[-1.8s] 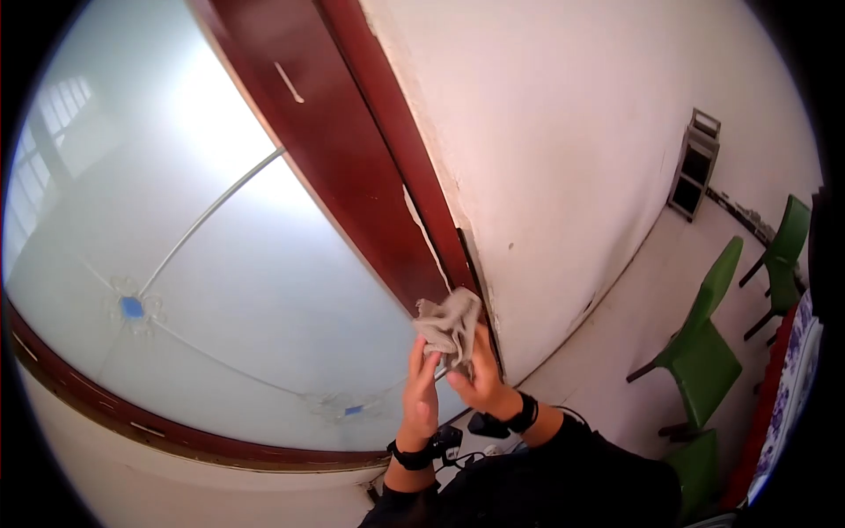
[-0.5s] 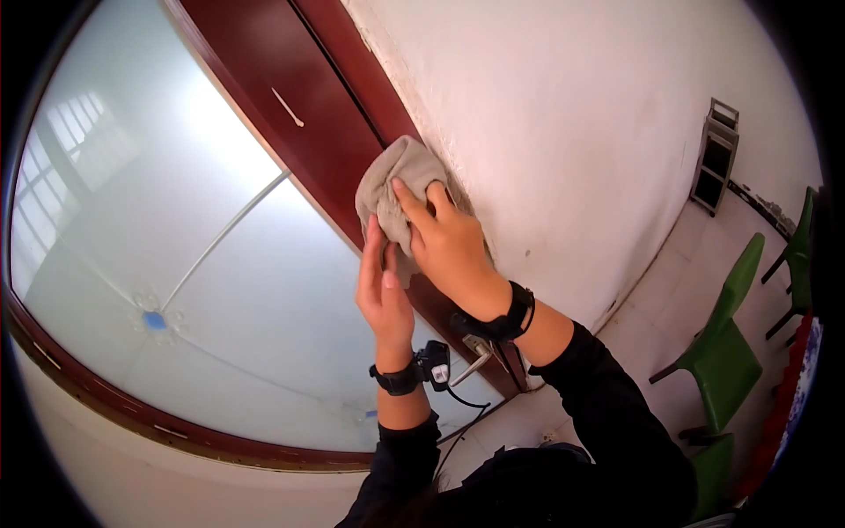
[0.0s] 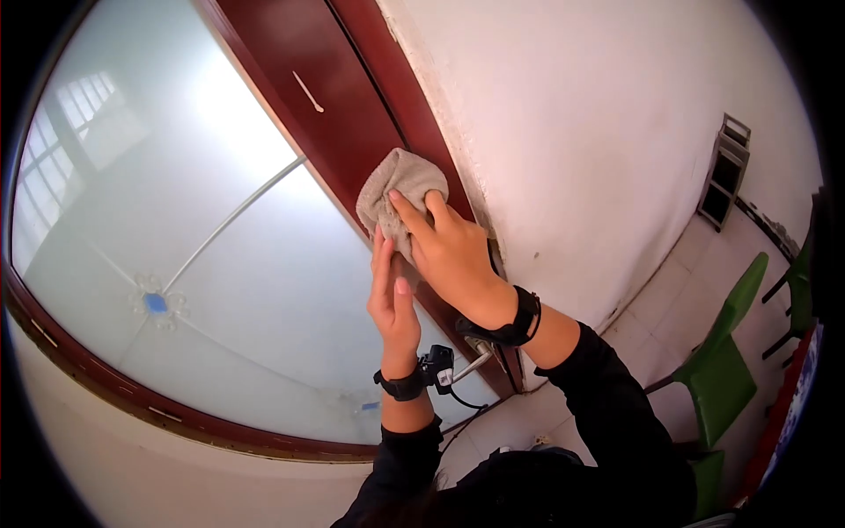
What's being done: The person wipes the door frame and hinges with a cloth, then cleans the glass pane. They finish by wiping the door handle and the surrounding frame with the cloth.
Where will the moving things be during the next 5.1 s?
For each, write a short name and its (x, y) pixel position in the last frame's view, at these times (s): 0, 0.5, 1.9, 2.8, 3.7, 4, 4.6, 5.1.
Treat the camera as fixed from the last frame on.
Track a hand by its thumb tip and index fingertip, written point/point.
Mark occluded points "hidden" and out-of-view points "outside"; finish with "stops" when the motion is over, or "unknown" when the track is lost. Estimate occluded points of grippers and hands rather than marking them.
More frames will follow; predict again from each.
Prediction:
beige cleaning cloth: (400, 197) (397, 199) (381, 199) (382, 202) (426, 262) (429, 253) (430, 240) (451, 287)
left hand: (405, 278)/(390, 240) (395, 277)/(378, 237) (405, 261)/(362, 211) (386, 265)/(352, 211) (438, 308)/(407, 269) (444, 304)/(412, 268) (438, 301)/(409, 262) (456, 331)/(434, 299)
right hand: (420, 233)/(398, 199) (417, 235)/(403, 190) (405, 237)/(393, 189) (405, 242)/(391, 195) (440, 289)/(438, 254) (453, 273)/(452, 236) (452, 254)/(452, 209) (468, 299)/(469, 266)

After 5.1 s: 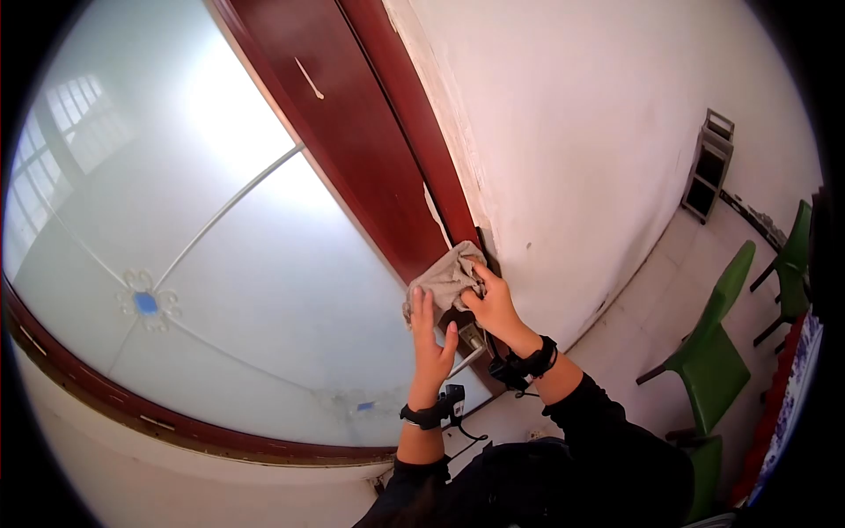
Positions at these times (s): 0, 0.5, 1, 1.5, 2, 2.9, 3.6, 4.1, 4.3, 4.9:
beige cleaning cloth: (446, 280) (450, 299) (433, 262) (459, 318) (452, 266) (477, 363) (474, 348) (447, 406) (464, 396) (474, 342)
left hand: (453, 323)/(430, 292) (459, 338)/(435, 312) (427, 315)/(398, 280) (453, 356)/(442, 328) (462, 324)/(445, 288) (464, 379)/(461, 362) (462, 360)/(457, 366) (426, 404)/(430, 403) (432, 389)/(436, 386) (463, 386)/(454, 367)
right hand: (464, 291)/(463, 259) (468, 320)/(465, 290) (450, 280)/(449, 243) (471, 333)/(475, 303) (469, 277)/(467, 235) (484, 382)/(488, 375) (470, 370)/(470, 345) (453, 418)/(455, 416) (472, 406)/(467, 397) (473, 359)/(474, 338)

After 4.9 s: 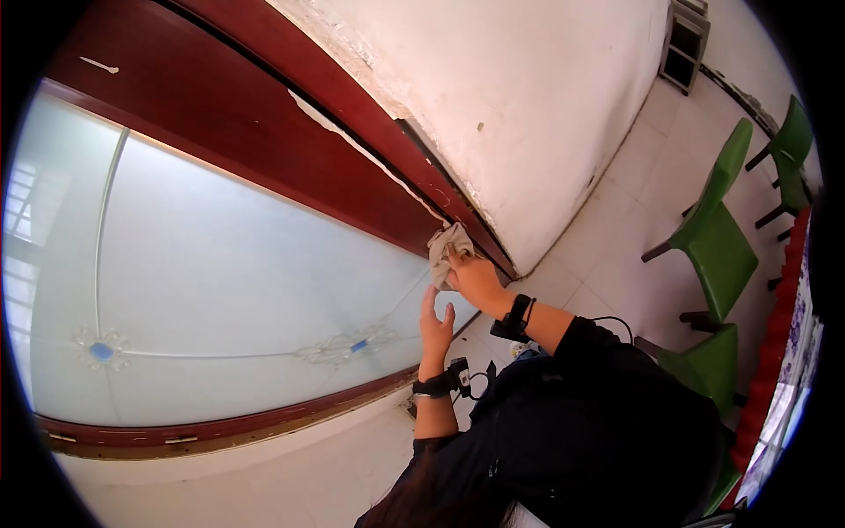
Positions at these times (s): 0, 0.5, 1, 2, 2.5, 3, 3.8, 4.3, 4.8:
beige cleaning cloth: (449, 252) (448, 264) (452, 242) (458, 244) (470, 292) (480, 305) (445, 266) (454, 258) (439, 279)
left hand: (449, 304)/(434, 285) (447, 291)/(429, 272) (452, 269)/(438, 250) (446, 266)/(442, 256) (460, 307)/(460, 294) (474, 323)/(475, 311) (435, 283)/(423, 276) (457, 275)/(445, 265) (438, 294)/(431, 285)
right hand: (453, 272)/(448, 247) (456, 290)/(447, 265) (454, 267)/(445, 240) (456, 267)/(452, 245) (478, 303)/(479, 280) (486, 289)/(477, 304) (461, 248)/(463, 241) (457, 253)/(458, 249) (449, 274)/(450, 271)

